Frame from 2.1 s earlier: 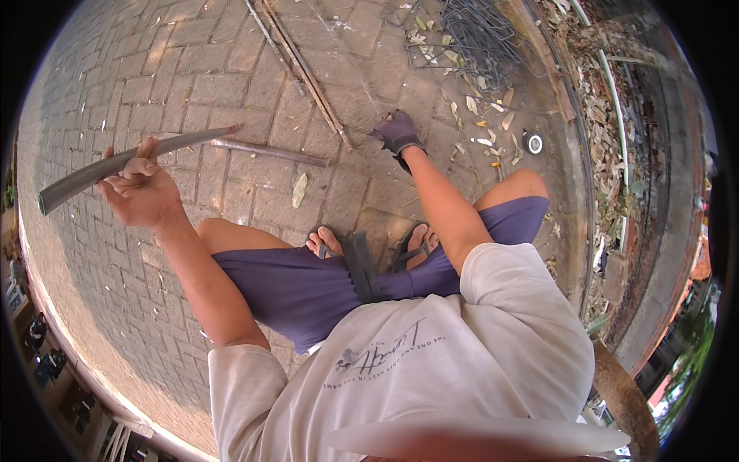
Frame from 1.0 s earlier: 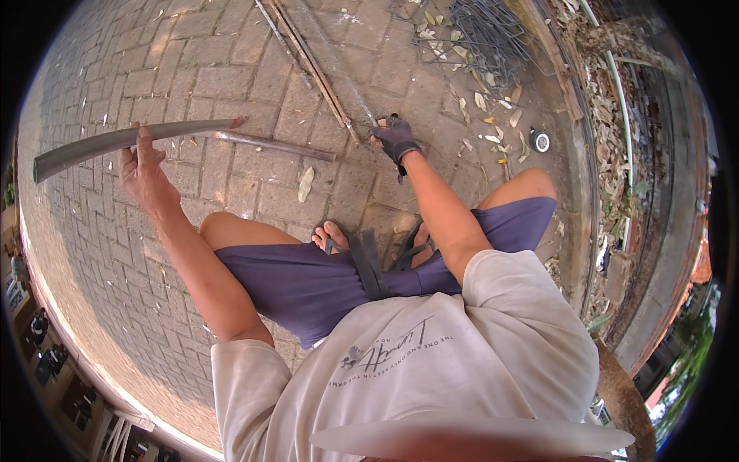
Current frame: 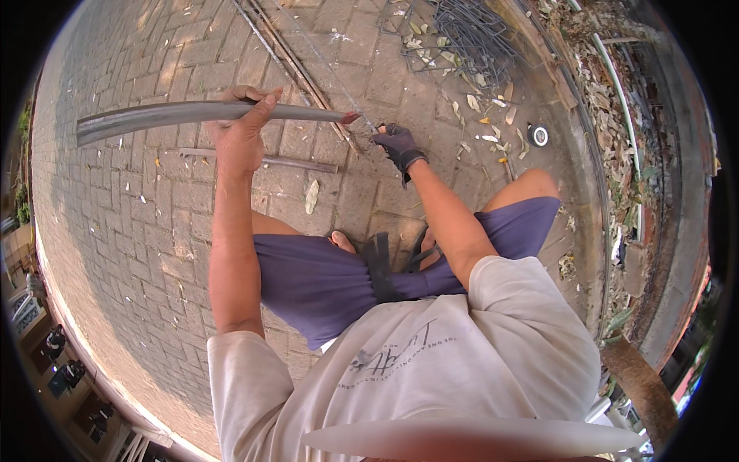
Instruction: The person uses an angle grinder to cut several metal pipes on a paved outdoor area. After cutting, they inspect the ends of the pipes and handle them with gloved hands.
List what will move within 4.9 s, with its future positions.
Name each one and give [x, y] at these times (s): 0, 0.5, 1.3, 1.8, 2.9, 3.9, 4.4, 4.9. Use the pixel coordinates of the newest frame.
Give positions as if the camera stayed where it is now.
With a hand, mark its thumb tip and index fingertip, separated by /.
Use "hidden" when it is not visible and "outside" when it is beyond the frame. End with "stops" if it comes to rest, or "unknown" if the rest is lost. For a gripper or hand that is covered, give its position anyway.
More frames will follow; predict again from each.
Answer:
grey metal pipe with red tip: [231, 111] [259, 111] [338, 181] [301, 154] [323, 170] [366, 164] [373, 163] [385, 167]
rusty brown metal pipe tool: [266, 159] [266, 159] [266, 159] [266, 159] [266, 159] [252, 151] [399, 159] [471, 129]
long thin steel rod: [309, 44] [312, 39] [325, 35] [327, 31] [327, 33] [306, 24] stops
left hand: [271, 100]/[256, 95] [309, 107]/[299, 105] [370, 155]/[363, 158] [334, 137]/[323, 139] [359, 148]/[347, 152] [439, 276]/[422, 246] [441, 321]/[433, 303] [440, 309]/[427, 302]
right hand: [372, 136]/[378, 137] [367, 138]/[374, 142] [369, 144]/[376, 141] [372, 143]/[374, 142] [373, 142]/[375, 140] [312, 164]/[312, 154] [472, 210]/[475, 217] [490, 167]/[493, 153]

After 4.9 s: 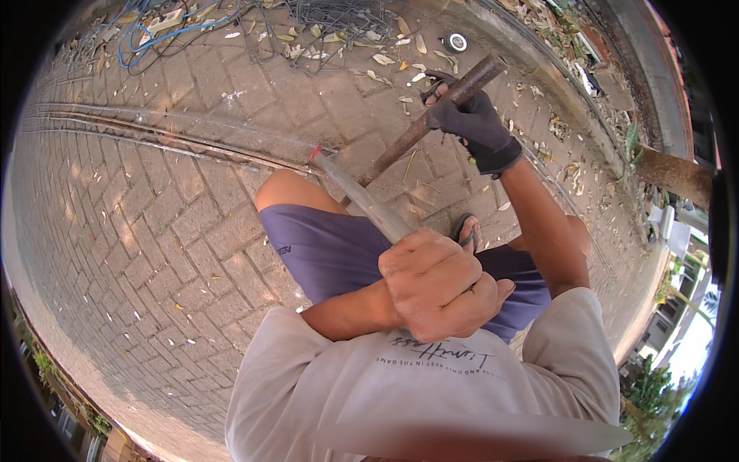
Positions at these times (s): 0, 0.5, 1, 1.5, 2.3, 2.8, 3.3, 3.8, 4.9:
grey metal pipe with red tip: [364, 201] [381, 214] [406, 211] [393, 223] [367, 253] [334, 264] [377, 234] [388, 222] [444, 233]
rusty brown metal pipe tool: [413, 134] [437, 119] [442, 169] [438, 157] [438, 157] [438, 157] [438, 157] [414, 139] [447, 158]
left hand: [487, 276]/[474, 284] [481, 278]/[463, 291] [494, 218]/[483, 238] [475, 283]/[454, 296] [444, 310]/[426, 322] [335, 360]/[340, 352] [461, 300]/[437, 309] [459, 330]/[438, 326] [466, 295]/[453, 301]
right hand: [442, 115]/[434, 99] [423, 134]/[429, 149] [441, 176]/[455, 176] [341, 158]/[343, 137] [319, 153]/[327, 147] [317, 151]/[322, 143] [316, 152]/[321, 145] [398, 149]/[398, 132] [475, 180]/[483, 183]

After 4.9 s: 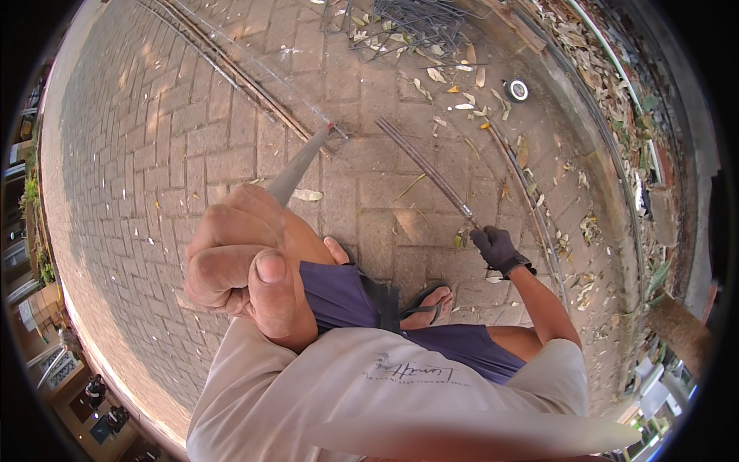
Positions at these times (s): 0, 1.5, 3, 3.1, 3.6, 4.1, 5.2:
grey metal pipe with red tip: [291, 174] [264, 144] [384, 142] [385, 142] [375, 135] [274, 83] [305, 174]
rusty brown metal pipe tool: [436, 179] [396, 190] [453, 207] [457, 210] [454, 224] [472, 231] [435, 17]
left hand: [269, 258]/[275, 271] [307, 202]/[288, 232] [321, 145]/[318, 218] [319, 135]/[319, 211] [299, 61]/[303, 150] [392, 102]/[346, 164] [348, 121]/[332, 173]
right hand: [474, 234]/[483, 243] [467, 257]/[469, 276] [504, 298]/[490, 289] [504, 295]/[489, 288] [488, 348]/[463, 315] [534, 335]/[489, 319] outside/[361, 78]

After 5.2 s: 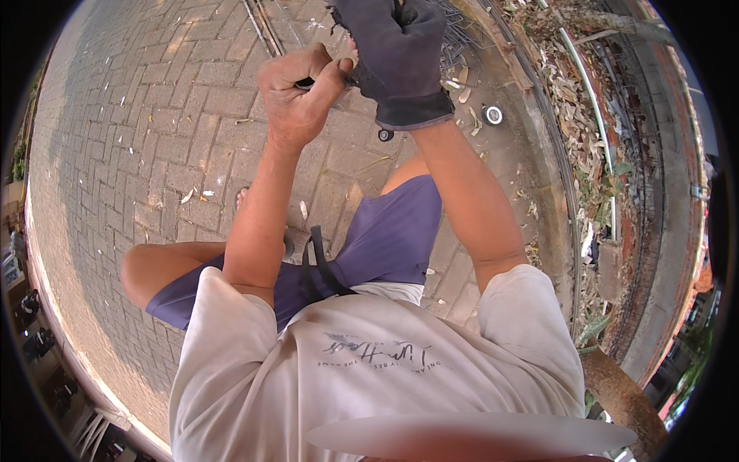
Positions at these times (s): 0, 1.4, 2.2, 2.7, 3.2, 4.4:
grey metal pipe with red tip: [307, 83] [297, 76] [248, 91] [241, 81] [279, 99] [263, 102]
rusty brown metal pipe tool: [400, 14] hidden hidden [306, 13] [457, 82] hidden
left hand: [344, 62]/[323, 88] [273, 55]/[272, 88] [190, 167]/[190, 162] [259, 112]/[253, 137] [221, 98]/[223, 130] [356, 89]/[339, 102]
right hand: outside/[359, 36] outside unknown

